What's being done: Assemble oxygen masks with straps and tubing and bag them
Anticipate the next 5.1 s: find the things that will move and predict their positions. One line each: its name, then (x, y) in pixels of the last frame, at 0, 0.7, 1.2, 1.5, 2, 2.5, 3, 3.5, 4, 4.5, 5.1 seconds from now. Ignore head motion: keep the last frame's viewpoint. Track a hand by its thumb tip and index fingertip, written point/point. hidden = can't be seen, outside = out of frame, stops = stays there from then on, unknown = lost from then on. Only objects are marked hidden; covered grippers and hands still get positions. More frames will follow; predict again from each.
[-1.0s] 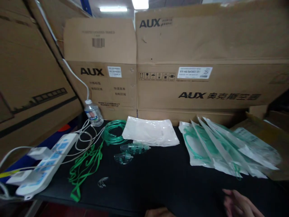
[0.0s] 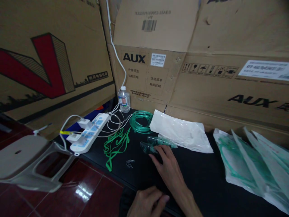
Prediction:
clear green oxygen mask: (148, 148) (158, 168) (176, 180) (178, 180) (179, 180) (179, 178) (167, 169) (157, 166) (172, 176) stops
left hand: (165, 196)/(165, 206) (133, 165)/(138, 159) (146, 172)/(150, 162) (143, 172)/(146, 171) (142, 168)/(146, 168) (145, 154)/(146, 157) (141, 145)/(141, 145) (133, 148)/(132, 147) (142, 169)/(149, 159) (137, 168)/(139, 162) (141, 164)/(143, 154)
right hand: (153, 153)/(152, 148) (160, 173)/(161, 167) (180, 187)/(181, 178) (180, 185)/(181, 177) (179, 183)/(181, 174) (180, 180)/(182, 172) (171, 172)/(170, 168) (163, 165)/(162, 166) (180, 176)/(176, 175) (182, 176)/(177, 174) (183, 177)/(177, 174)

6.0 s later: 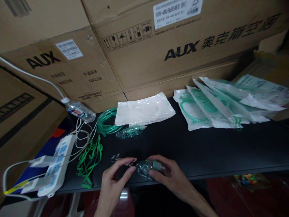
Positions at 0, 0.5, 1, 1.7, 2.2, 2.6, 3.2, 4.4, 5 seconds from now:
clear green oxygen mask: (147, 169) (154, 172) (156, 175) (164, 172) (164, 180) (171, 178) (163, 173) (163, 170) (166, 174)
small metal nose clip: (133, 163) (144, 165) (147, 172) (153, 167) (152, 174) (156, 173) (159, 171) (163, 172) (166, 174)
left hand: (133, 167)/(134, 160) (144, 168)/(146, 160) (146, 171)/(149, 167) (154, 167)/(156, 173) (150, 174)/(153, 175) (158, 173)/(160, 180) (154, 173)/(155, 168) (159, 171)/(160, 165) (164, 172)/(163, 168)
right hand: (148, 171)/(145, 164) (155, 174)/(151, 166) (159, 183)/(152, 171) (156, 175)/(154, 163) (156, 179)/(154, 173) (164, 181)/(156, 174) (164, 175)/(162, 173) (166, 175)/(164, 177) (168, 175)/(167, 177)

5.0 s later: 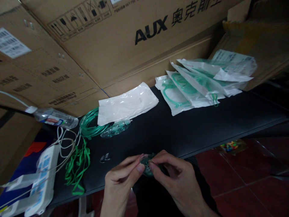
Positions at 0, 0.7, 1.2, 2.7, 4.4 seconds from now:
clear green oxygen mask: (147, 165) (150, 168) (151, 168) (148, 194) (146, 141)
small metal nose clip: (147, 165) (149, 166) (149, 166) (151, 201) (145, 148)
left hand: (145, 164)/(145, 159) (144, 167)/(143, 162) (144, 164)/(142, 158) outside/(143, 196) (145, 158)/(142, 147)
right hand: (150, 165)/(148, 168) (151, 168)/(145, 165) (154, 167)/(149, 167) (149, 209)/(149, 198) (150, 139)/(148, 134)

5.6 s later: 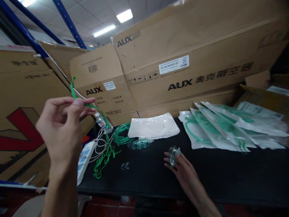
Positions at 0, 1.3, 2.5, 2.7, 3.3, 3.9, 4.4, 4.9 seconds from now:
clear green oxygen mask: (173, 156) (191, 162) (179, 155) (179, 155) (179, 156) (178, 159) (178, 162) (176, 166)
small metal nose clip: (172, 162) (185, 162) hidden hidden hidden hidden hidden hidden
green elastic strap: (97, 110) (150, 157) (153, 144) (152, 144) (151, 144) (151, 146) (151, 148) (152, 149)
left hand: (85, 103)/(82, 100) (175, 162)/(177, 164) (175, 155)/(178, 155) (173, 155)/(177, 155) (173, 157)/(176, 155) (174, 164)/(177, 159) (173, 169)/(178, 163) (170, 169)/(174, 164)
right hand: (177, 153)/(172, 150) (196, 156)/(186, 151) (184, 153)/(178, 145) (183, 153)/(177, 145) (179, 155)/(179, 146) (179, 163)/(176, 156) (178, 164)/(175, 165) (190, 165)/(188, 167)

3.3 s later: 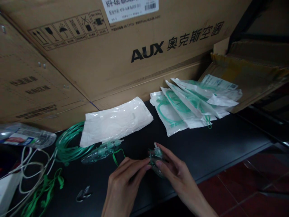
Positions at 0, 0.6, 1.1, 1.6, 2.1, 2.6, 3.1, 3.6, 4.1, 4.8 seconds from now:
clear green oxygen mask: (157, 161) (155, 164) (155, 166) (153, 170) (154, 169) (157, 168) (157, 169) (156, 165) (153, 169) (156, 172)
green elastic strap: (117, 154) (118, 155) (118, 156) (120, 157) (119, 162) (122, 166) (125, 165) (133, 154) (133, 155) (137, 150)
left hand: (148, 167)/(152, 162) (152, 172)/(154, 165) (151, 176)/(156, 168) (147, 177)/(151, 170) (151, 182)/(152, 167) outside/(108, 213) outside (132, 197)/(131, 186) (144, 186)/(150, 181) (143, 184)/(152, 183)
right hand: (157, 161)/(154, 144) (157, 170)/(153, 161) (156, 170)/(152, 174) (169, 164)/(167, 168) (159, 177)/(158, 158) (160, 170)/(158, 155) (161, 168)/(157, 154) (155, 172)/(154, 153) (154, 187)/(150, 157) (155, 181)/(150, 168)

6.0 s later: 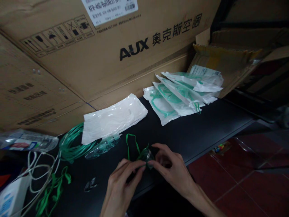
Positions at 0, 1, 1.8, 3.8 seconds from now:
clear green oxygen mask: (148, 157) (146, 158) (148, 157) (160, 134)
green elastic strap: (132, 141) (132, 143) (132, 145) (143, 146)
left hand: (142, 169)/(146, 165) (145, 170)/(148, 162) (143, 168)/(146, 164) (82, 153)/(80, 150)
right hand: (150, 162)/(149, 152) (152, 165)/(145, 168) (162, 164)/(158, 156) (163, 139)/(161, 130)

